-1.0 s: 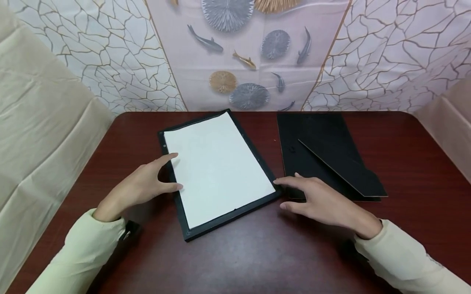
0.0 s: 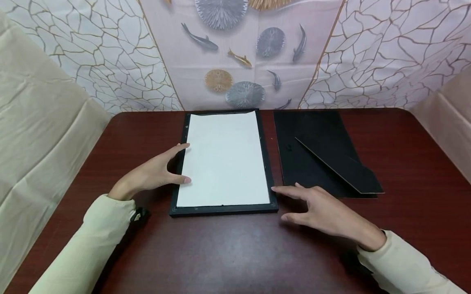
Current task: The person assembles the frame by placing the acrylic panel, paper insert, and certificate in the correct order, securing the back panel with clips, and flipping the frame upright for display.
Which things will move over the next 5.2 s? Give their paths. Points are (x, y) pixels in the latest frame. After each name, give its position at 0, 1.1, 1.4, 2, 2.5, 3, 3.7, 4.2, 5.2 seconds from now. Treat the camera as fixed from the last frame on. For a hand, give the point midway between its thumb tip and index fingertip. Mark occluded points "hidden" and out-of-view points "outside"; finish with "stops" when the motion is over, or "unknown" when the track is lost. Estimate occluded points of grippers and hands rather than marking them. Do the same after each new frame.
black back panel with stand: (319, 154) (319, 154) (319, 154) (319, 154) (318, 154) (319, 154) (317, 157) (315, 159) (256, 163)
left hand: (196, 162) (192, 166) (188, 178) unknown
right hand: (281, 203) (299, 182) (331, 165) (351, 168) (351, 165) (353, 165) (354, 167) (352, 168) (295, 173)

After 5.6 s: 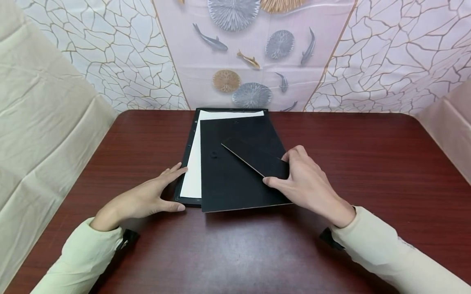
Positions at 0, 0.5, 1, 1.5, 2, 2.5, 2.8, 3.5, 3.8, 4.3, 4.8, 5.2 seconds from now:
black back panel with stand: (242, 162) (232, 154) (229, 150) (229, 151) stops
right hand: (278, 171) (264, 163) (256, 164) (254, 166) (252, 169) (251, 170) (251, 171) (272, 161) (279, 171) (276, 173) (280, 174) (279, 174)

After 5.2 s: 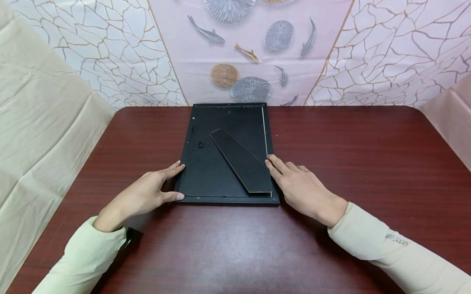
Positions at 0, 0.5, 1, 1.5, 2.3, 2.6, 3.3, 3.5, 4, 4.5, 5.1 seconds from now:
black picture frame: (227, 153) (227, 153) (227, 153) (230, 153) (239, 162) (239, 162) (239, 162) (241, 162) (256, 168) stops
black back panel with stand: (227, 152) (227, 152) (227, 152) (229, 153) (238, 161) (238, 161) (238, 161) (241, 161) (256, 168) stops
left hand: (190, 180) (190, 182) (189, 182) (191, 184) (199, 192) (199, 192) (200, 192) (202, 194) (213, 200) (213, 197) unknown
right hand: (280, 171) (281, 160) (276, 136) (277, 140) (289, 149) (289, 150) (285, 150) (287, 151) (304, 153) (286, 124) (278, 123)

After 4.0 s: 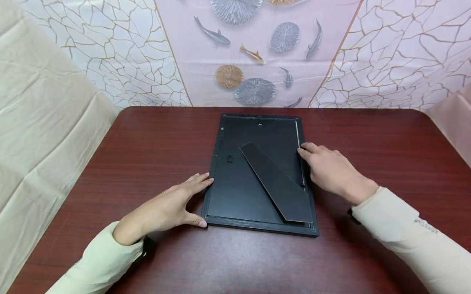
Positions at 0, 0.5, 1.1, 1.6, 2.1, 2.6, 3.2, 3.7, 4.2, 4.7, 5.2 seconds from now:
right hand: (308, 155) (290, 126) (282, 124) (283, 125) (283, 125) (249, 137) (231, 144) (232, 144) (232, 143) (235, 143) (237, 145)

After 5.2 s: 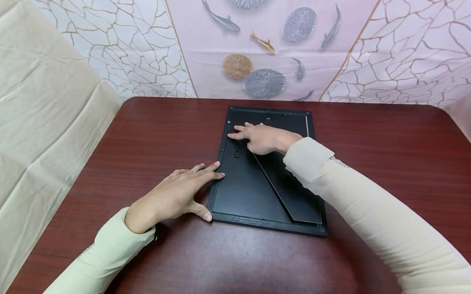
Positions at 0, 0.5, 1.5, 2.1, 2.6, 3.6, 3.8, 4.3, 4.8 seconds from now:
right hand: (244, 140) (258, 167) (261, 189) unknown

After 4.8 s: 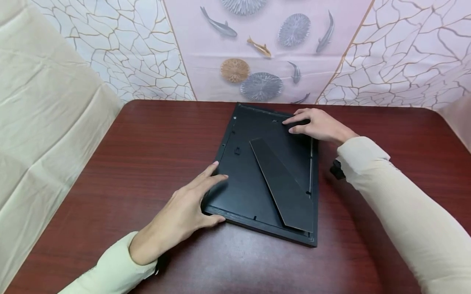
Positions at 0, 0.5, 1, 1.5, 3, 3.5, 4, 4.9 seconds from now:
black picture frame: (268, 168) (260, 159) (257, 146) (252, 138) (273, 116) (279, 115) (279, 117) (277, 119)
black back panel with stand: (268, 167) (260, 158) (257, 146) (253, 139) (273, 124) (277, 124) (276, 125) (275, 128)
left hand: (231, 198) (217, 180) (201, 159) (204, 150) (205, 121) (198, 115) (202, 119) (210, 119)
right hand: (291, 127) (301, 123) (308, 122) (311, 120) (273, 152) (275, 160) (284, 158) (386, 114)

